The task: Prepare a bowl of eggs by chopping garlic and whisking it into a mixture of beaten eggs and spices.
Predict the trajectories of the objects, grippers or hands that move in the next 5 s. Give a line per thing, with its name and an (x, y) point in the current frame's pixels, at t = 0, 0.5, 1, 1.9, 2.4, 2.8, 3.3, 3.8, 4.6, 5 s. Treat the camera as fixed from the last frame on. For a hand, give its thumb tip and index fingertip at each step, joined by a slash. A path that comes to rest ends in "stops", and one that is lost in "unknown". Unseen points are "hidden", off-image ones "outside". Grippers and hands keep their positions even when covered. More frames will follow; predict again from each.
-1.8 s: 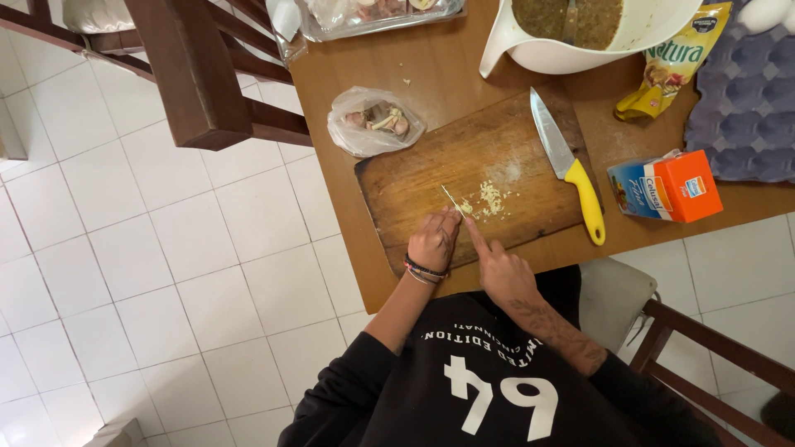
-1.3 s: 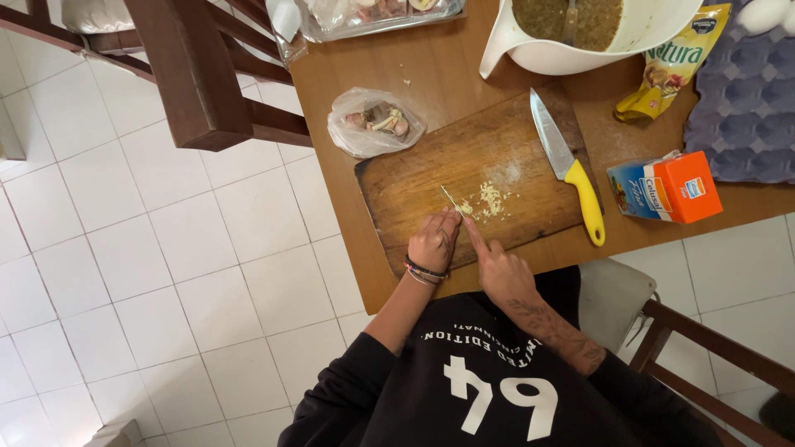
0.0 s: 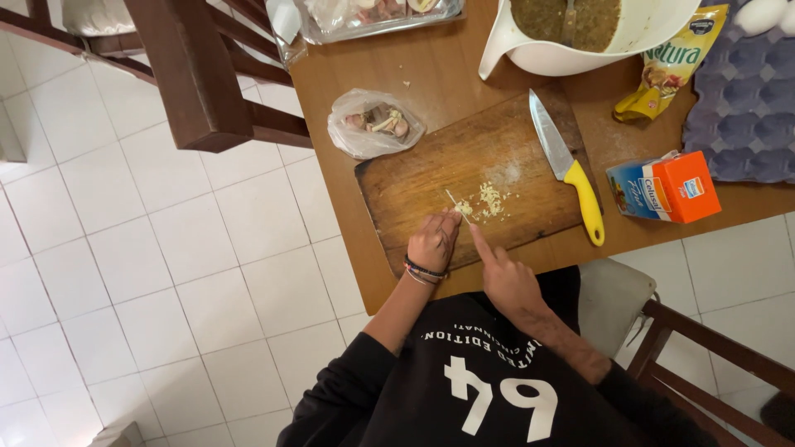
small paring knife: (465, 215) (465, 219) (460, 213) (458, 211) (462, 215) (459, 210) (458, 211) (477, 231) (462, 215) (460, 216)

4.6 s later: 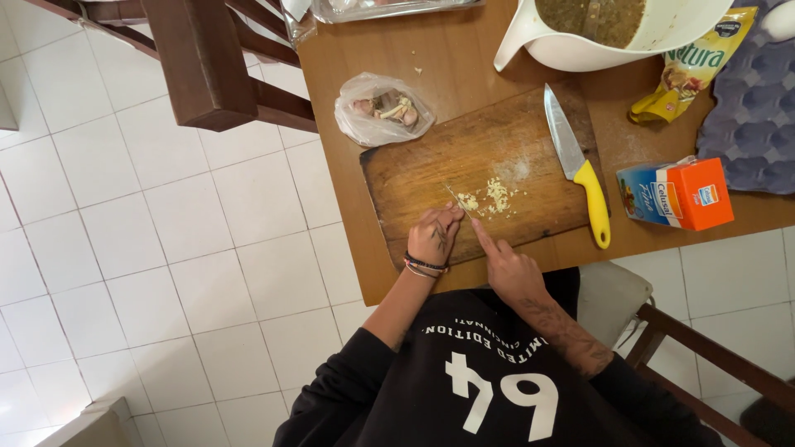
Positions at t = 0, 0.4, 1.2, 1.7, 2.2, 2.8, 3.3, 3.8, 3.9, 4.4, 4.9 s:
left hand: (458, 220)/(462, 212) (458, 219)/(462, 214) (458, 220)/(461, 214) (457, 219)/(461, 214) (457, 219)/(460, 215) (455, 220)/(459, 217) (457, 220)/(459, 217) (457, 220)/(460, 216) (456, 219)/(459, 215) (455, 217)/(447, 206) (452, 219)/(446, 207)

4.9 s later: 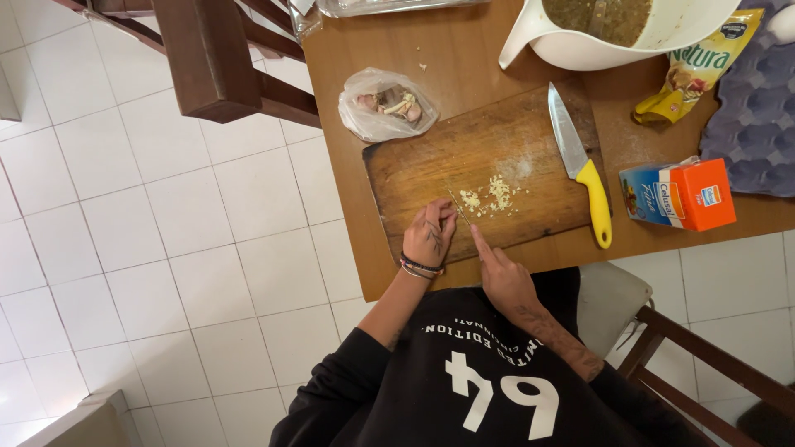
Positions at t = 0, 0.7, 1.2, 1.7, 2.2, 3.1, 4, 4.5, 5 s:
small paring knife: (467, 217) (463, 218) (480, 227) (481, 214) (482, 213) (482, 211) (478, 213) (486, 212) (487, 211)
left hand: (455, 214)/(449, 202) (454, 214)/(450, 204) (449, 214)/(445, 199) (447, 218)/(457, 196) (455, 219)/(465, 183) (456, 216)/(466, 179) (452, 219)/(460, 180) (455, 218)/(468, 179) (458, 219)/(473, 180)
right hand: (488, 263)/(471, 228) (492, 259)/(470, 226) (504, 268)/(486, 237) (504, 255)/(486, 225) (503, 249)/(488, 225) (508, 249)/(490, 221) (504, 249)/(484, 221) (510, 251)/(490, 220) (511, 251)/(492, 219)

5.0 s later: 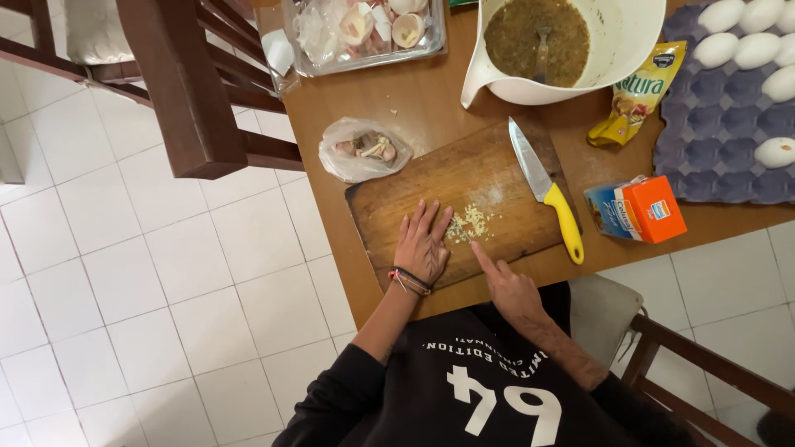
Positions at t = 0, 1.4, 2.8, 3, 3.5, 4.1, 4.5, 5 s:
small paring knife: (467, 236) (478, 236) (483, 235) (483, 234) (476, 237) (469, 235) (465, 237) (462, 239)
left hand: (441, 246)/(451, 208) (453, 245)/(465, 206) (461, 239)/(475, 202) (459, 242)/(471, 206) (451, 243)/(464, 206) (448, 241)/(459, 206) (441, 245)/(453, 208) (436, 248)/(448, 208)

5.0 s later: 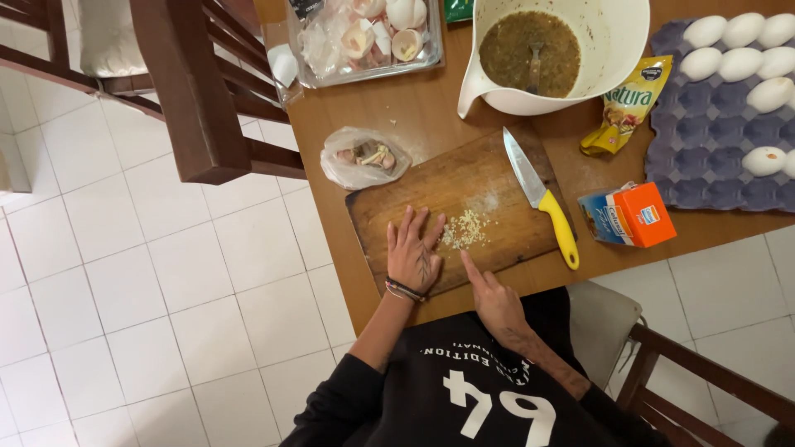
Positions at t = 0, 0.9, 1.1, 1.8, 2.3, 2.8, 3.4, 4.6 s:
small paring knife: (458, 246) (448, 250) (447, 250) (484, 259) (483, 259) (484, 264) (489, 262) (498, 250)
left hand: (433, 255)/(445, 215) (424, 261)/(436, 223) (425, 260)/(435, 224) (460, 275)/(482, 246) (451, 259)/(466, 229) (460, 274)/(479, 242) (456, 275)/(473, 236) (445, 276)/(449, 245)
right hand: (479, 284)/(462, 253) (474, 289)/(454, 259) (474, 288)/(454, 259) (494, 273)/(488, 254) (496, 283)/(489, 264) (497, 284)/(490, 265) (506, 290)/(491, 271) (515, 286)/(506, 265)

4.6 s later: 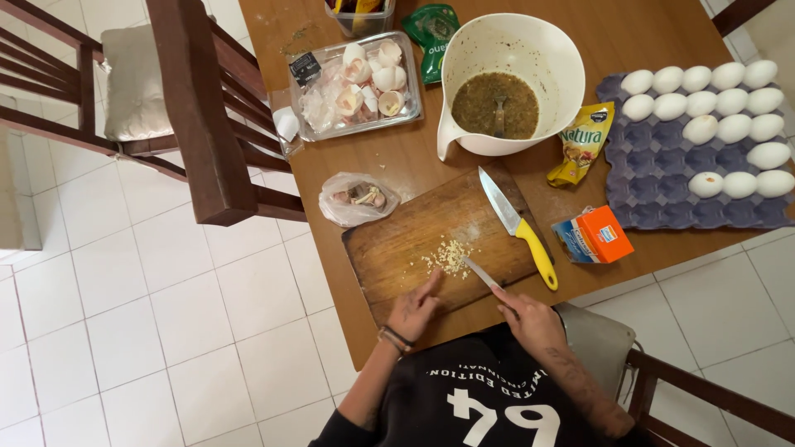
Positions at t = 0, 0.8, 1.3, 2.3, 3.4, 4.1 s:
small paring knife: (484, 276) (524, 222) (533, 245) (482, 291) (475, 180) (496, 137)
wooden cutting board: (441, 248) (441, 251) (449, 254) (416, 278) (426, 172) (421, 171)
large yellow-handled knife: (519, 227) (533, 234) (554, 242) stops
chopped garlic: (448, 257) (448, 257) (451, 263) (428, 279) (443, 136) (427, 136)
left hand: (436, 302)/(438, 271) (376, 251)/(372, 226) (375, 259)/(365, 234) (352, 304)/(352, 305) (425, 232)/(421, 212) (428, 231)/(418, 208)
right hand: (502, 309)/(493, 290) (548, 254)/(553, 252) (539, 268)/(543, 260) (474, 294)/(484, 293) (528, 212)/(501, 183) (538, 170)/(517, 145)

